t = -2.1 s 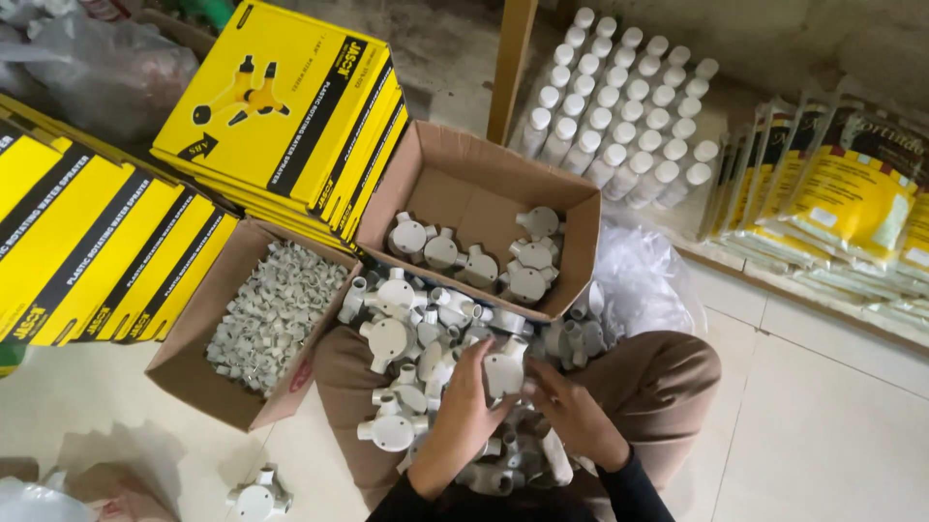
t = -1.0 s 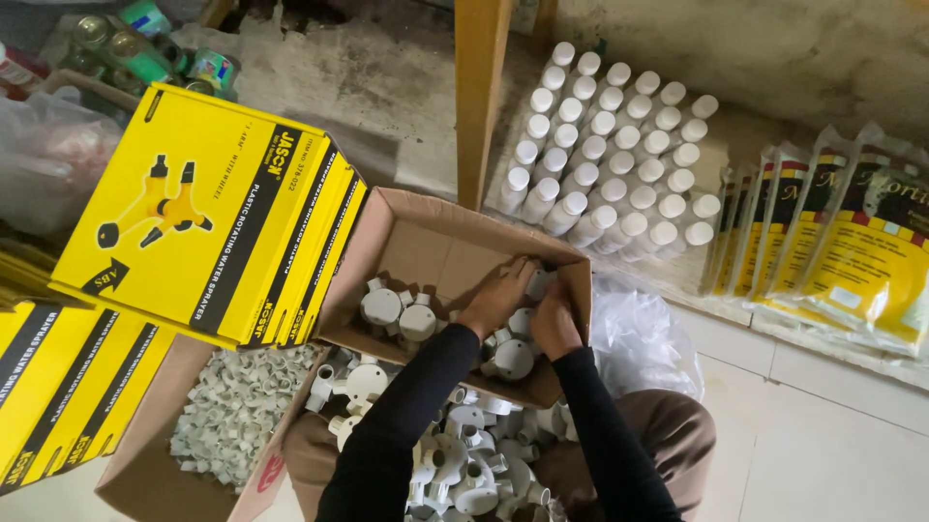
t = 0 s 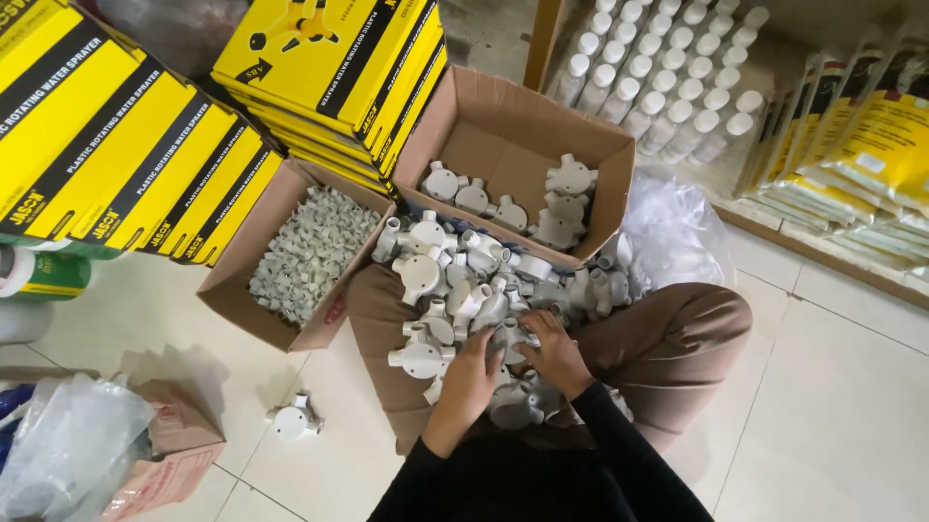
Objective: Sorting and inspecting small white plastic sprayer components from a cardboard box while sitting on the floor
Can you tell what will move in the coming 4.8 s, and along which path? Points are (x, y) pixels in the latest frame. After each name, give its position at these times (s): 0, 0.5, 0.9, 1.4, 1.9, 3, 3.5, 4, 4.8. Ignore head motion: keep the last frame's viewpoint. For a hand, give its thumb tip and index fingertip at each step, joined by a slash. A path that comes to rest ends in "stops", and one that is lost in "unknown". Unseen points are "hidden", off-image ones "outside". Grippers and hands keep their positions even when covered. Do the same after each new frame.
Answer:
white round plastic junction box: (511, 338) (544, 275) (567, 192) (563, 205) (570, 203) stops
left hand: (498, 350)/(493, 329) (528, 284)/(530, 253) (563, 179)/(564, 163) (559, 212)/(559, 175) (526, 240)/(531, 227) (565, 144)/(556, 141) (580, 164)/(563, 153) (526, 168)/(532, 161) (479, 312)/(480, 288)
right hand: (516, 345)/(518, 320) (556, 270)/(563, 249) (574, 185)/(579, 162) (583, 210)/(582, 178) (548, 273)/(544, 265) (594, 139)/(594, 120) (594, 172)/(595, 147) (572, 222)/(557, 208) (503, 306)/(507, 280)

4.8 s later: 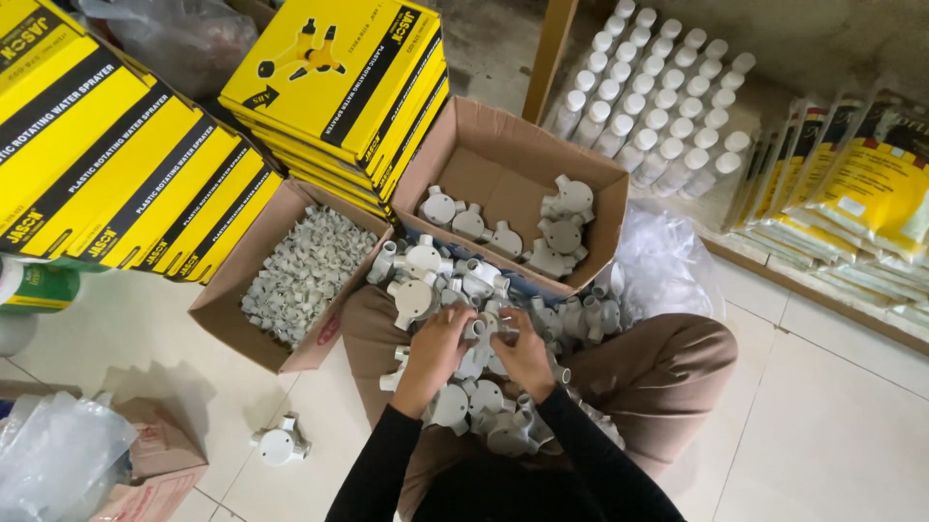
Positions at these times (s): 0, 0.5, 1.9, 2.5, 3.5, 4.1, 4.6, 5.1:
white round plastic junction box: (472, 334) (471, 241) (467, 243) (469, 220) stops
white round plastic junction box: (501, 328) (541, 244) (505, 253) (507, 237) stops
white round plastic junction box: hidden hidden hidden hidden (504, 348) (437, 196) stops
left hand: (473, 342)/(474, 318) (461, 222)/(453, 200) (465, 211)/(459, 203) (451, 192)/(444, 187) (496, 341)/(492, 319) (431, 252)/(439, 243) (432, 247)/(444, 239) (460, 300)/(467, 281)
right hand: (496, 337)/(501, 310) (565, 242)/(565, 225) (508, 233)/(512, 230) (527, 218)/(523, 215) (505, 361)/(513, 335) (439, 194)/(457, 189) (437, 191)/(445, 191) (506, 239)/(496, 234)

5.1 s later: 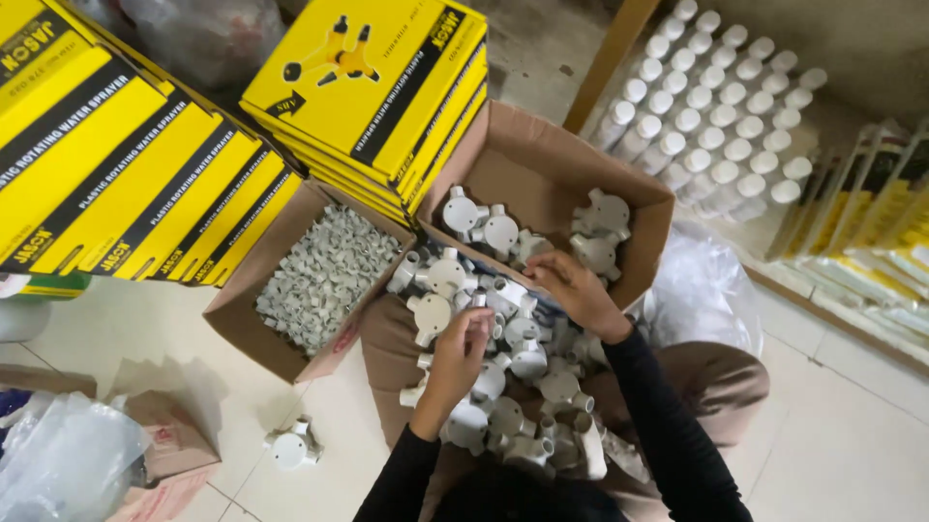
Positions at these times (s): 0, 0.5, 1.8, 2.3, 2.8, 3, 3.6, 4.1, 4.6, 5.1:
white round plastic junction box: hidden (526, 350) (488, 172) (483, 188) stops
white round plastic junction box: hidden hidden hidden hidden hidden hidden hidden (548, 387) (558, 372) (519, 178)
left hand: (485, 332)/(493, 312) (526, 364)/(515, 329) (492, 248)/(489, 207) (496, 250)/(490, 212) (498, 248)/(489, 211) (495, 247)/(490, 210) (501, 249)/(491, 215) (537, 365)/(542, 343) (530, 359)/(527, 336) (503, 256)/(445, 231)
right hand: (538, 270)/(526, 263) (522, 380)/(527, 325) (481, 163)/(504, 180) (484, 164)/(506, 167) (493, 169)/(491, 148) (484, 176)/(488, 173) (508, 168)/(512, 167) (549, 360)/(566, 373) (561, 367)/(566, 343) (524, 173)/(537, 161)

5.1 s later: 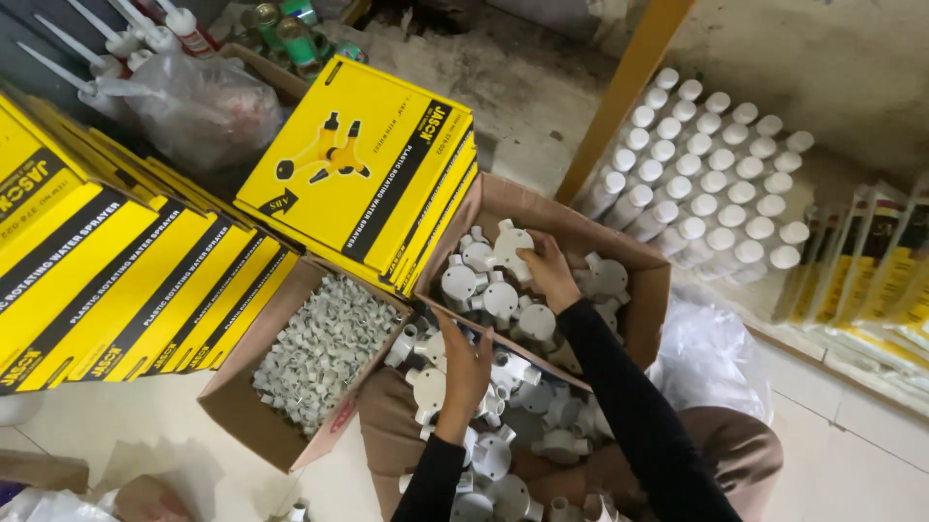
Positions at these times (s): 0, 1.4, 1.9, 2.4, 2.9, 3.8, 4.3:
white round plastic junction box: (511, 249) (480, 245) stops
white round plastic junction box: hidden (559, 436) (555, 445) (556, 263) (514, 272) stops
left hand: (496, 335)/(437, 309) (543, 434)/(541, 408) (541, 432)/(531, 392) (507, 347)/(452, 322) (506, 340)/(453, 317) (505, 362)/(457, 330) (564, 412)/(545, 399)
right hand: (515, 245)/(528, 231) (561, 433)/(562, 420) (559, 462)/(556, 427) (572, 260)/(581, 246) (521, 269)/(530, 278) (544, 296)/(539, 285) (574, 431)/(574, 416)

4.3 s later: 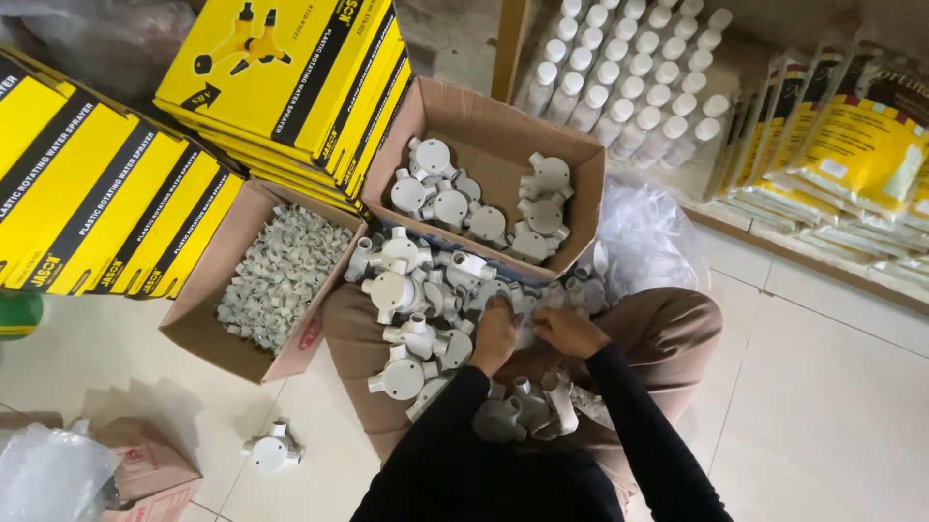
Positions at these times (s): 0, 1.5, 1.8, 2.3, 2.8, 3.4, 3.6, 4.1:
white round plastic junction box: (525, 326) (465, 181) (467, 189) (456, 177) (456, 177) (456, 177) (456, 177) hidden
white round plastic junction box: hidden hidden hidden hidden (524, 309) (516, 312) (487, 299) (441, 179)
white round plastic junction box: hidden hidden hidden hidden (561, 300) (551, 313) (540, 288) (489, 198)
left hand: (524, 312)/(507, 304) (458, 245)/(454, 216) (456, 244)/(454, 215) (444, 250)/(446, 215) (542, 307)/(526, 299) (529, 317)/(513, 320) (478, 306)/(469, 314) (431, 185)/(417, 184)
right hand: (532, 322)/(533, 313) (464, 188)/(490, 169) (469, 191)/(488, 195) (488, 181)/(500, 186) (571, 296)/(593, 281) (544, 314)/(555, 294) (532, 281)/(537, 258) (483, 190)/(487, 183)

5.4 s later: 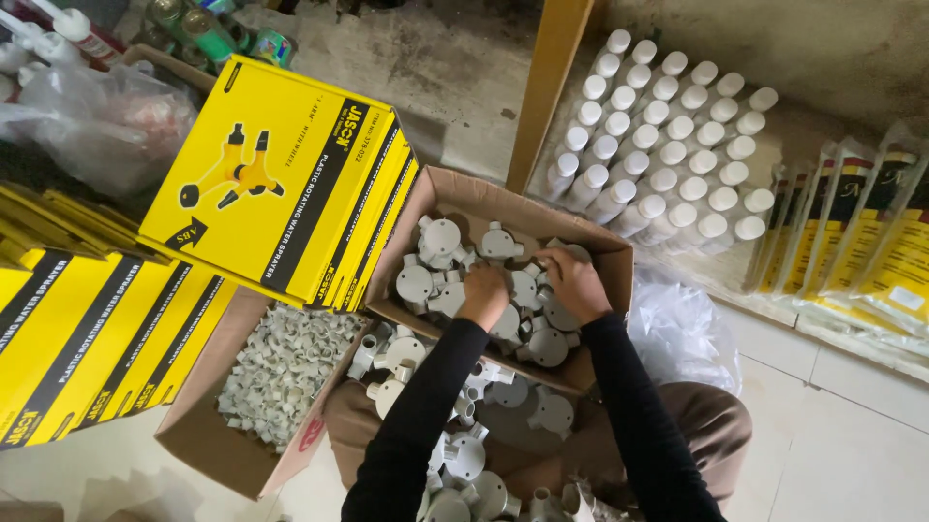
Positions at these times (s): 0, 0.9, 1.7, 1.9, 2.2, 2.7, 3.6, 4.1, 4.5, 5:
white round plastic junction box: hidden (545, 395) (528, 315) (501, 245) (480, 249) (479, 258) stops
white round plastic junction box: hidden hidden hidden hidden hidden hidden (504, 369) (548, 398) (481, 216) (467, 222)
left hand: (511, 291)/(494, 278) (552, 493)/(543, 470) (450, 325)/(460, 315) (449, 317)/(467, 301) (452, 315)/(474, 302) (451, 329)/(469, 324) (445, 331)/(418, 313) (441, 289)/(428, 270) (453, 293)/(434, 273) (457, 294)/(440, 272)
right hand: (545, 258)/(537, 253) (541, 409)/(564, 375) (509, 354)/(534, 295) (492, 265)/(516, 215) (478, 270)/(475, 237) (499, 282)/(499, 253) (505, 362)/(517, 363) (548, 411)/(558, 380) (483, 227)/(505, 216) (466, 224)/(477, 223)

